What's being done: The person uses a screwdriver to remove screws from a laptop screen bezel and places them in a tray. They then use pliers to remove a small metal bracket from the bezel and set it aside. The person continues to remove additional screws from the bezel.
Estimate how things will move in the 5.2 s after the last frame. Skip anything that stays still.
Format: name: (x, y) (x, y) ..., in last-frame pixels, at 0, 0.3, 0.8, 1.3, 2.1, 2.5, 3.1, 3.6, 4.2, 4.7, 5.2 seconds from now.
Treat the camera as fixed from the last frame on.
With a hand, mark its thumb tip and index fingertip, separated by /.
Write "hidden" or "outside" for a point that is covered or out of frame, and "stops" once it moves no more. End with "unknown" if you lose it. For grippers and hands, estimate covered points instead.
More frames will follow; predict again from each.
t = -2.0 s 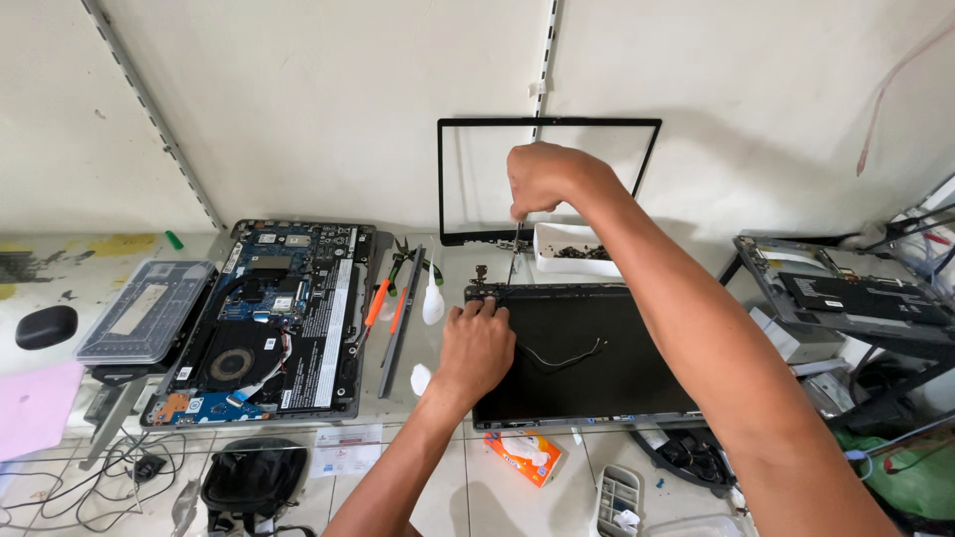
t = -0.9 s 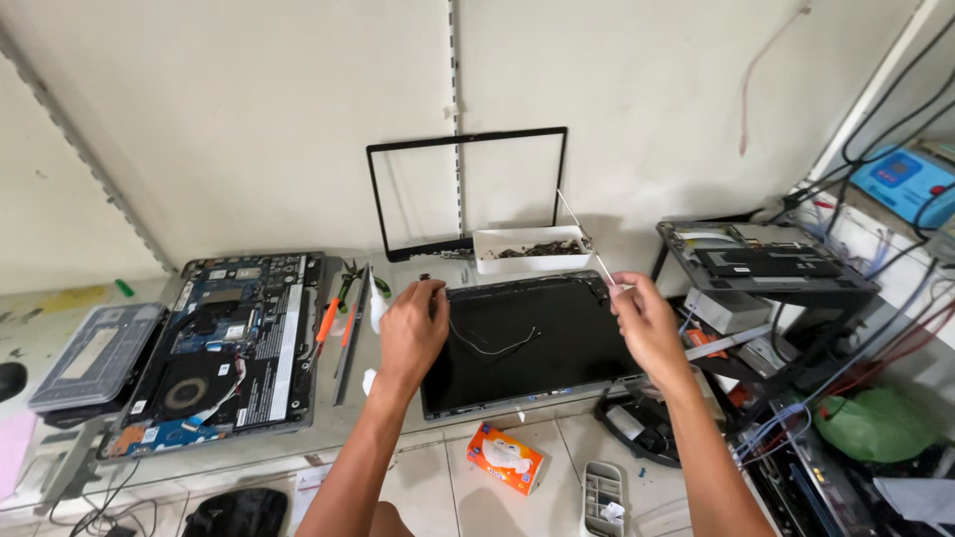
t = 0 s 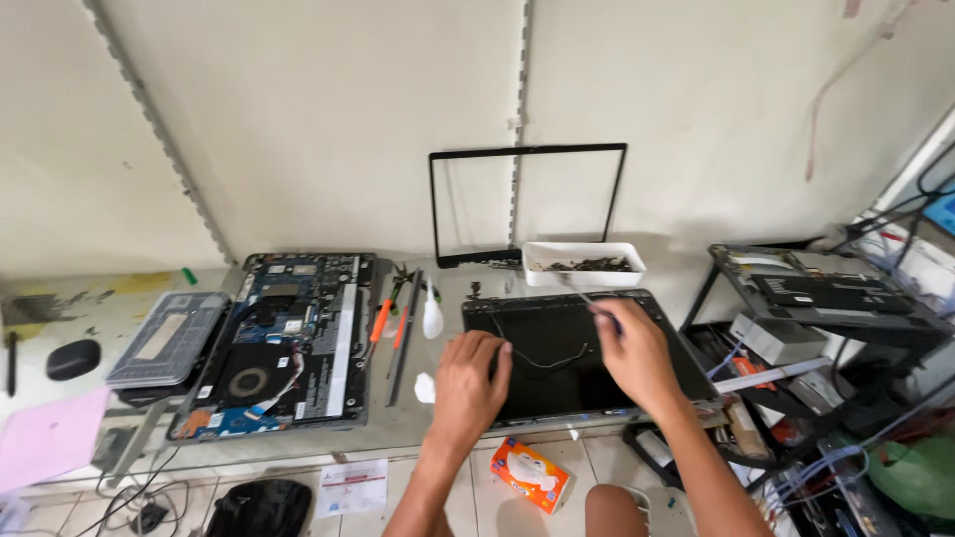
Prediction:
blue-handled screwdriver: (592, 304) (513, 262) (507, 288) stops
small metal hinge bracket: (504, 264) (504, 264) (504, 264) (496, 264) (535, 281) (564, 319) (562, 332) (572, 330) (579, 348) (552, 326) (473, 355)
left hand: (507, 345)/(507, 348) (492, 346)/(498, 345) (476, 344)/(479, 349) (477, 344)/(479, 349) (524, 284)/(534, 275) (551, 307)/(566, 303) (562, 338)/(556, 331) (565, 333)/(567, 323) (579, 357)/(574, 348) (540, 324)/(544, 323) (471, 351)/(482, 353)
right hand: (600, 318)/(590, 309) (540, 278)/(536, 274) (505, 286)/(502, 282) (498, 274)/(504, 272) (532, 300)/(532, 302) (587, 318)/(581, 308) (581, 323)/(588, 343) (589, 346)/(595, 339) (600, 345)/(588, 365) (707, 329)/(677, 323) (694, 341)/(696, 363)

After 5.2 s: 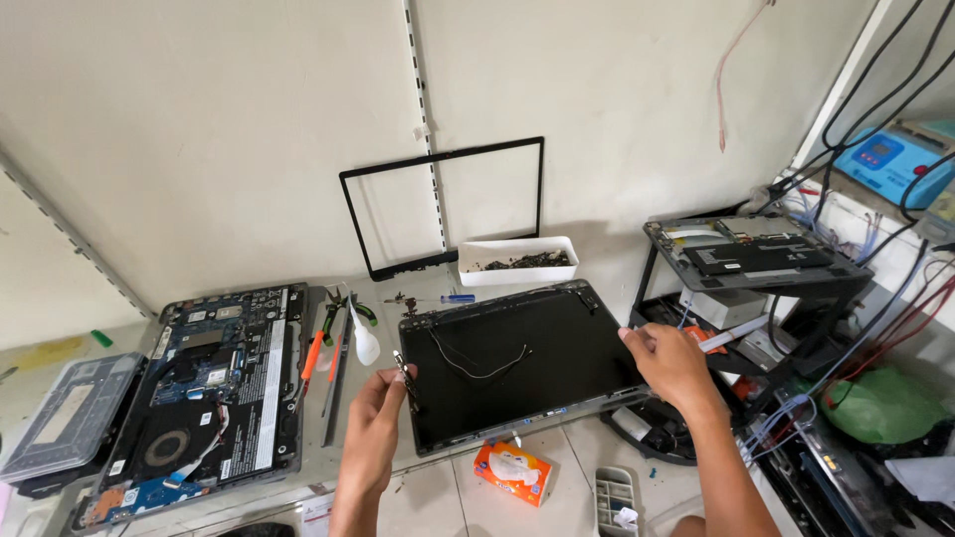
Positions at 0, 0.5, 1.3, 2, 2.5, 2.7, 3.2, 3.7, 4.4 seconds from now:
small metal hinge bracket: (406, 379) (578, 286) (576, 279) (587, 256) (385, 306) (261, 373) (221, 402) (225, 382) (422, 315)
orange-handled hand tool: (312, 357) (312, 357) (312, 357) (312, 357) (312, 357) (312, 357) (305, 351) (289, 375) (459, 311)
left hand: (398, 377)/(412, 377) (578, 288)/(574, 286) (540, 286)/(553, 282) (572, 252)/(567, 242) (357, 295)/(364, 278) (239, 342)/(263, 323) (201, 391)/(224, 361) (209, 377)/(226, 342) (401, 316)/(408, 299)
right hand: (623, 330)/(631, 350) (583, 305)/(583, 285) (592, 274)/(588, 276) (596, 263)/(596, 257) (456, 318)/(445, 304) (346, 380)/(344, 382) (301, 403)/(278, 394) (279, 374)/(269, 374) (449, 333)/(432, 322)

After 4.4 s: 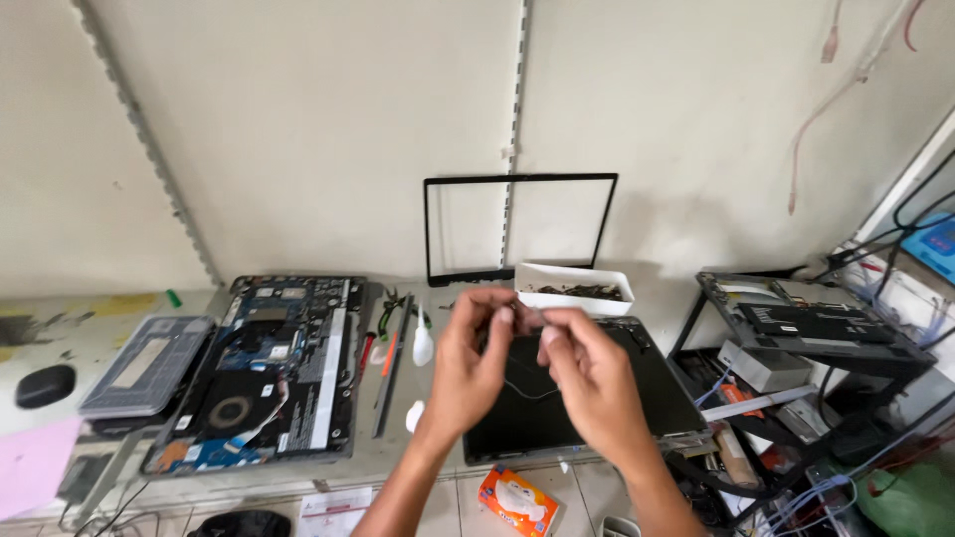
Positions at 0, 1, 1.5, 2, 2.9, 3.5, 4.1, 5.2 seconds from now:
small metal hinge bracket: (521, 318) (549, 332) (558, 343) (568, 351) (582, 366) (585, 371) (582, 366) (578, 358)
orange-handled hand tool: (543, 322) (574, 351) (580, 358) (610, 380) (634, 402) (644, 404) (638, 397) (620, 411)
left hand: (503, 315)/(510, 301) (558, 339)/(560, 314) (564, 347)/(564, 341) (573, 352)/(573, 339) (588, 372)/(594, 347) (597, 376)/(607, 359) (594, 368)/(591, 356) (577, 368)/(581, 348)
right hand: (544, 338)/(527, 326) (577, 360)/(559, 357) (584, 371)/(568, 364) (609, 379)/(585, 374) (613, 384)/(597, 373) (623, 387)/(607, 376) (623, 381)/(607, 361) (607, 384)/(608, 361)

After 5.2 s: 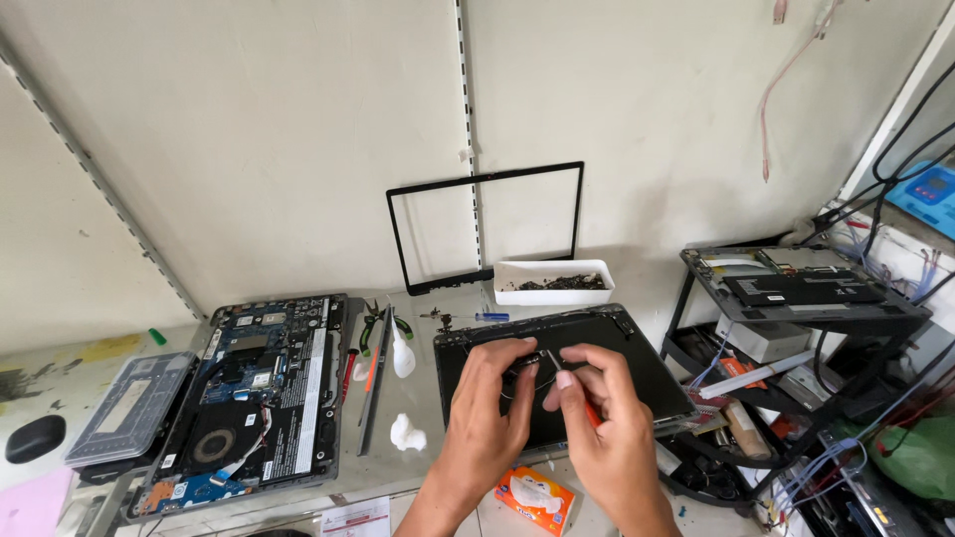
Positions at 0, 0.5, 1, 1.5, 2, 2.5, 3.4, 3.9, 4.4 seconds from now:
small metal hinge bracket: (528, 359) (530, 358) (532, 359) (532, 359) (527, 361) (520, 368) (557, 373) (621, 298) (603, 306)
orange-handled hand tool: (583, 406) (577, 403) (570, 398) (572, 401) (558, 390) (593, 400) (632, 408) (670, 307) (659, 306)
left hand: (529, 369)/(530, 348) (529, 368)/(532, 346) (528, 368)/(531, 346) (529, 369)/(532, 349) (522, 371)/(524, 355) (532, 378)/(525, 347) (567, 392)/(574, 337) (625, 301)/(623, 293) (578, 312)/(579, 305)
right hand: (564, 381)/(565, 357) (560, 380)/(552, 367) (549, 374)/(542, 367) (554, 372)/(551, 365) (544, 371)/(539, 368) (560, 377)/(560, 348) (584, 394)/(569, 382) (638, 310)/(629, 295) (630, 308)/(626, 299)

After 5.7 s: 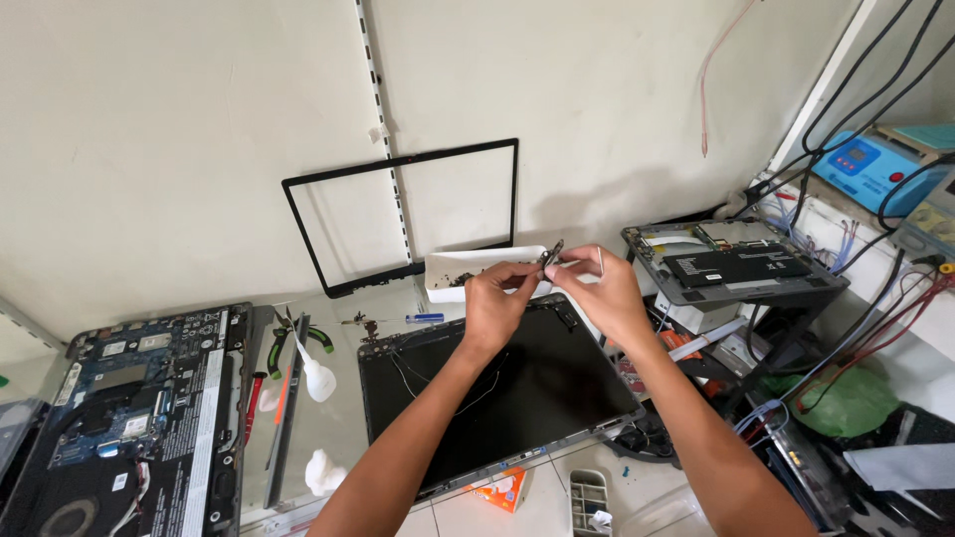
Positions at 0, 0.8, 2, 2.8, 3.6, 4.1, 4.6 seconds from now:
small metal hinge bracket: (548, 260) (429, 212) (548, 294) stops
orange-handled hand tool: (601, 272) hidden (480, 282) stops
left hand: (539, 274)/(539, 265) (437, 224)/(426, 205) (515, 311)/(514, 309) (511, 304)/(514, 302) (517, 306)/(524, 306) stops
right hand: (550, 270)/(561, 254) (456, 242)/(450, 253) (573, 283)/(565, 278) (564, 289)/(554, 286) (558, 294)/(556, 288) stops

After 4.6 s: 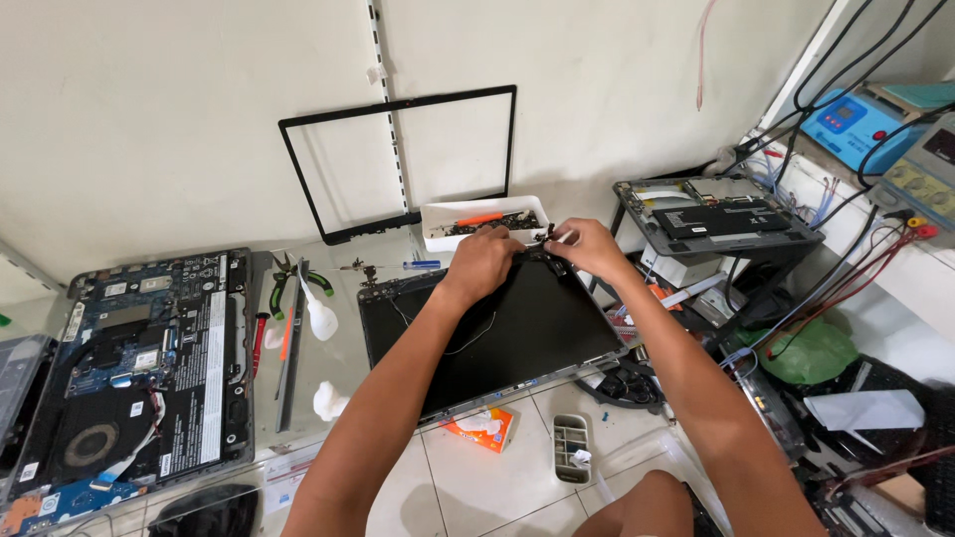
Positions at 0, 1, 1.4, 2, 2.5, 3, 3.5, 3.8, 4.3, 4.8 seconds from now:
small metal hinge bracket: (537, 243) (551, 221) (561, 192) (577, 187) (594, 192) stops
black laptop screen panel with lid: (483, 331) (490, 329) (476, 313) (467, 303) stops
left hand: (510, 253)/(517, 254) (527, 232)/(531, 226) (535, 200)/(545, 190) (559, 189)/(558, 179) (571, 200)/(574, 193) (580, 199)/(582, 189) (573, 197)/(573, 192) (574, 197)/(573, 193) (576, 202)/(575, 193) (579, 203)/(578, 193)
right hand: (546, 241)/(552, 234) (561, 226)/(564, 226) (574, 195)/(580, 191) (589, 186)/(597, 175) (596, 193)/(605, 180) (596, 195)/(606, 180) (590, 202)/(594, 178) (588, 205)/(593, 183) (589, 206)/(593, 188) (603, 208)/(595, 193)

